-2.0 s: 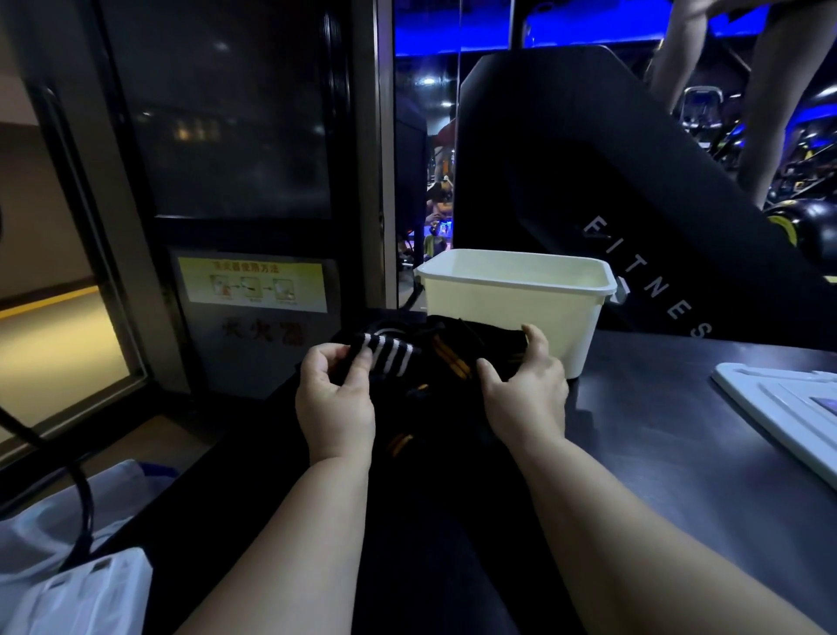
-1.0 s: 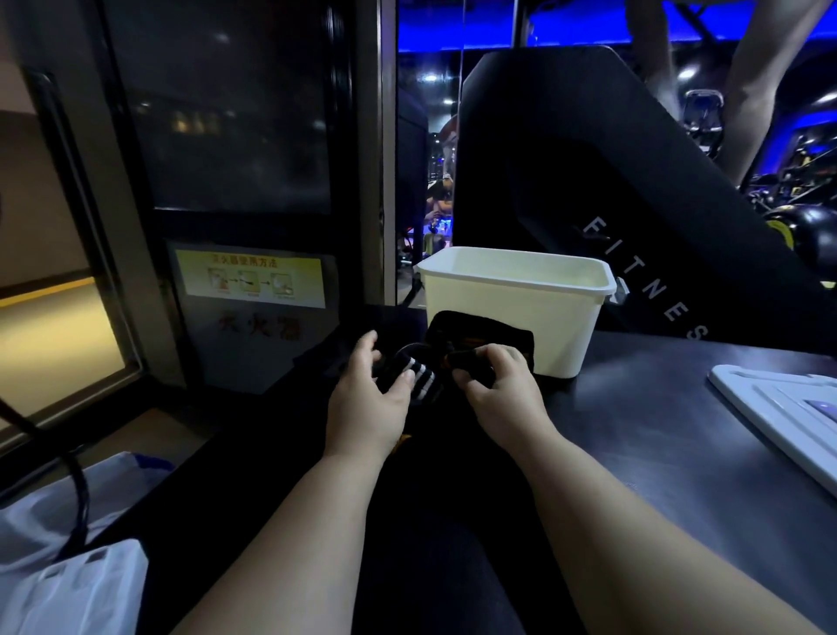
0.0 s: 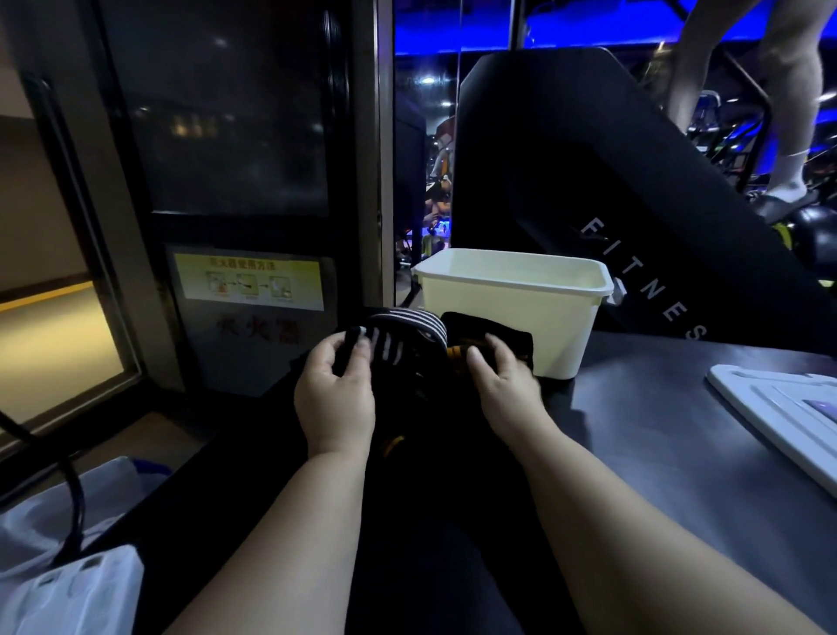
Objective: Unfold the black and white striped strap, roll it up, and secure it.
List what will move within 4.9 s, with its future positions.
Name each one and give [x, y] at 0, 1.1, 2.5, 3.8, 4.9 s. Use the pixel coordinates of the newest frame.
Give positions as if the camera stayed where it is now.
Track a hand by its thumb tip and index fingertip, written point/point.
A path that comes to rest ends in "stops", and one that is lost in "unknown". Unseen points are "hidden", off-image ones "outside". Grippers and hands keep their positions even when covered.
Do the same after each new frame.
black strap with white stripes: [399, 335] hidden outside outside outside
black strap with orange stripes: [473, 356] [469, 369] [481, 382] stops
left hand: [359, 334]/[353, 331] [399, 342]/[423, 358] outside/[780, 613] outside/[769, 612] outside/[704, 524]
right hand: [470, 350]/[484, 336] [464, 366]/[465, 349] outside/[795, 551] outside outside

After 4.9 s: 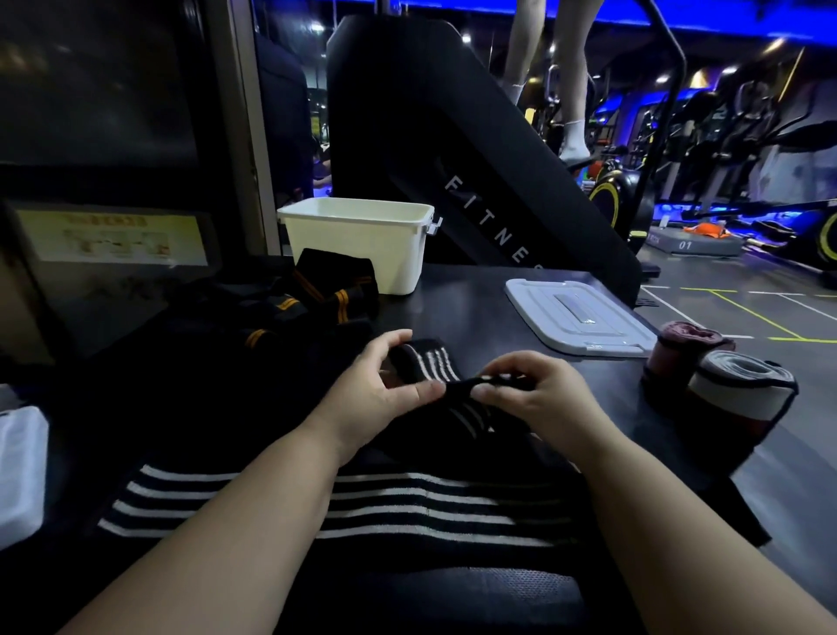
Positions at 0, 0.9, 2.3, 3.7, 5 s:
black strap with white stripes: [442, 386] [417, 368] [437, 440] [481, 440] [475, 444]
left hand: [451, 389]/[418, 330] [403, 349]/[411, 350] [538, 437]/[524, 420] [531, 437]/[556, 415] [551, 452]/[565, 425]
right hand: [468, 392]/[480, 379] [515, 349]/[519, 340] [585, 437]/[595, 415] [620, 475]/[625, 438] [615, 439]/[601, 430]

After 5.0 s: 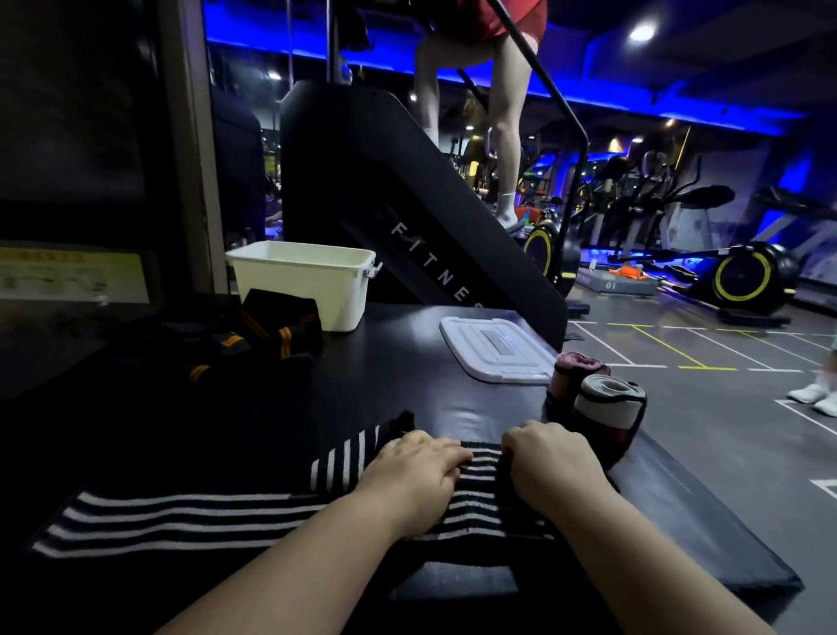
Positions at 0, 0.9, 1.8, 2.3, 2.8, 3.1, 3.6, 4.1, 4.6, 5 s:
black strap with white stripes: [399, 461] [405, 459] [402, 457] [376, 455] [388, 448] [378, 448] [359, 454] [343, 454] stops
left hand: [460, 462]/[474, 440] [458, 461]/[472, 440] [460, 461]/[470, 439] [413, 458]/[429, 441] [389, 451]/[393, 428] [380, 460]/[361, 420] [309, 412]/[307, 400] [272, 425]/[262, 422] [201, 437]/[207, 397] [182, 443]/[183, 409]
right hand: [513, 449]/[505, 443] [550, 455]/[531, 453] [506, 449]/[496, 444] [471, 454]/[464, 444] [421, 448]/[448, 441] [418, 448]/[421, 432] [393, 460]/[400, 431] [386, 465]/[384, 437] [328, 454]/[342, 451] [324, 466]/[303, 440]

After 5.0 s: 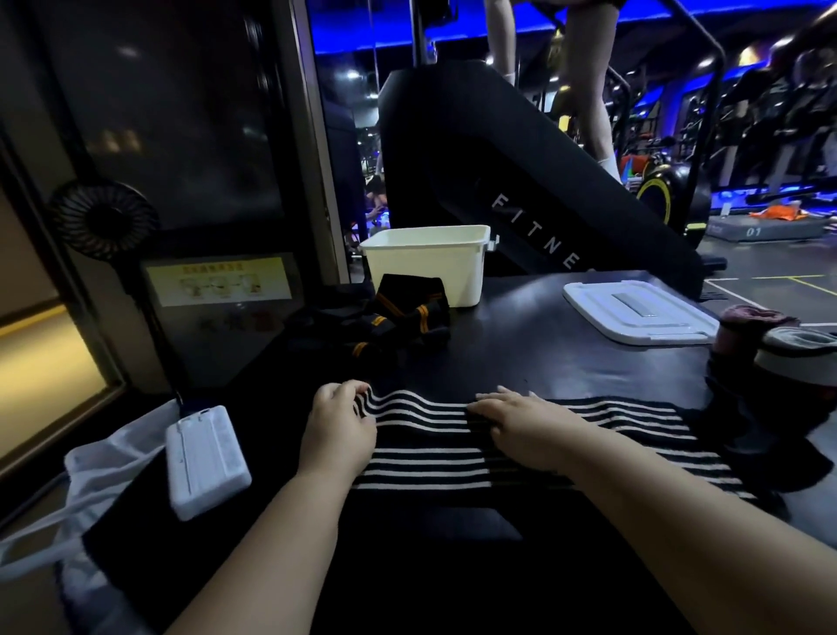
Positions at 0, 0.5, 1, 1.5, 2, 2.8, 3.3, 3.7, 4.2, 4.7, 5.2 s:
black strap with white stripes: [504, 416] [500, 415] [491, 412] [483, 413] [489, 412] [489, 417] [493, 417] [491, 419] [505, 385] [525, 460] [517, 465]
left hand: [369, 404]/[364, 377] [339, 404]/[357, 386] [364, 412]/[346, 392] [363, 414]/[338, 393] [368, 411]/[347, 388] [386, 413]/[340, 392] [453, 386]/[440, 371] [537, 402]/[502, 392] [527, 357]/[504, 357] [558, 443]/[523, 442] [556, 439]/[519, 439]
right hand: [489, 425]/[463, 403] [404, 428]/[402, 409] [399, 423]/[386, 398] [400, 429]/[389, 404] [417, 438]/[404, 408] [603, 450]/[606, 401] [680, 410]/[681, 375] [665, 416]/[701, 411] [704, 366]/[699, 389] [729, 433]/[755, 451] [724, 443]/[760, 457]

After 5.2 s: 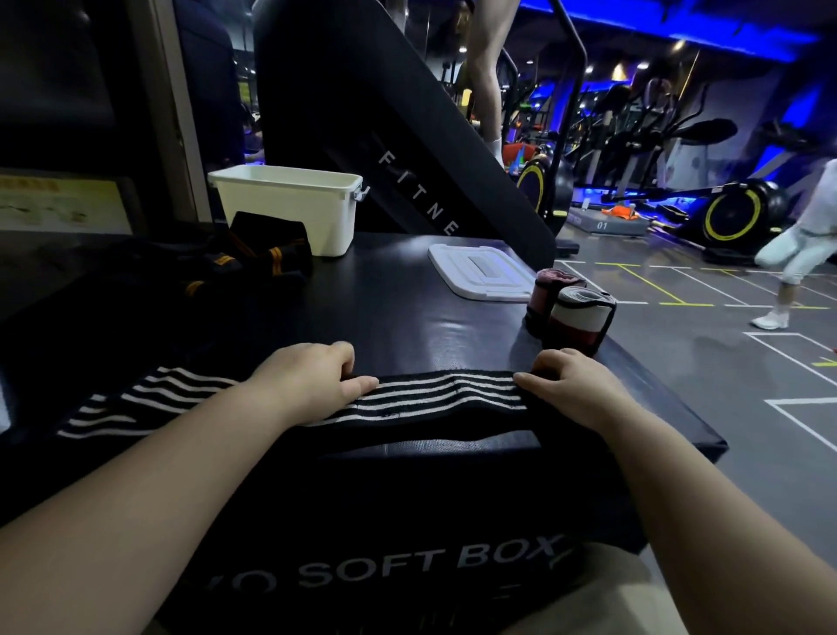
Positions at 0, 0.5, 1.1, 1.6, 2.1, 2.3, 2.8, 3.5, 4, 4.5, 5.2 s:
black strap with white stripes: [343, 401] [311, 373] [305, 370] [306, 371] [306, 370] [305, 370] [308, 368] [304, 368] [305, 369] [305, 369] [309, 375]
left hand: [378, 374]/[346, 375] [333, 353]/[303, 357] [483, 389]/[463, 353] [496, 390]/[476, 351] [499, 392]/[480, 354] [500, 395]/[486, 351] [493, 396]/[477, 346] [495, 401]/[481, 353] [492, 400]/[467, 347] [445, 398]/[423, 350] [429, 399]/[410, 354]
right hand: [511, 374]/[534, 385] [484, 351]/[493, 363] [505, 354]/[522, 338] [509, 353]/[529, 340] [508, 353]/[526, 340] [507, 353]/[516, 346] [518, 352]/[517, 346] [482, 369]/[502, 361] [483, 370]/[501, 365] [495, 368]/[505, 365] [441, 353]/[437, 336]

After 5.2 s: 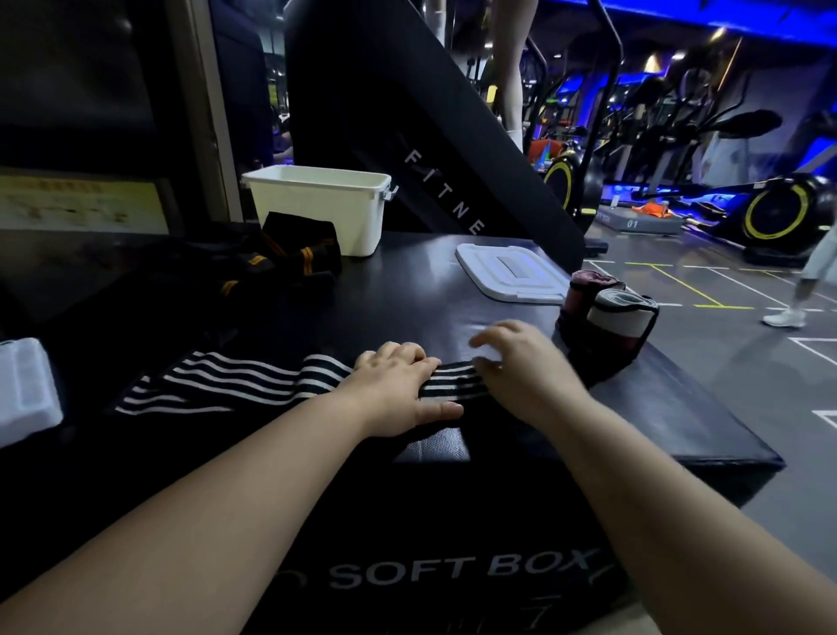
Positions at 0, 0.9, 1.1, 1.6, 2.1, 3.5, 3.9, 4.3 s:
black strap with white stripes: [340, 376] [348, 386] [345, 387] [344, 388] [336, 388] [337, 389] [348, 395] [415, 389]
left hand: [462, 404]/[441, 357] [372, 404]/[353, 349] [370, 407]/[351, 351] [347, 406]/[335, 350] [277, 415]/[270, 354] [215, 412]/[188, 356] [224, 411]/[236, 352] [315, 365]/[318, 331]
right hand: [474, 357]/[470, 338] [445, 380]/[450, 353] [439, 378]/[441, 348] [372, 385]/[373, 352] [364, 394]/[373, 357] [274, 403]/[278, 358] [297, 401]/[338, 375] [376, 352]/[404, 354]

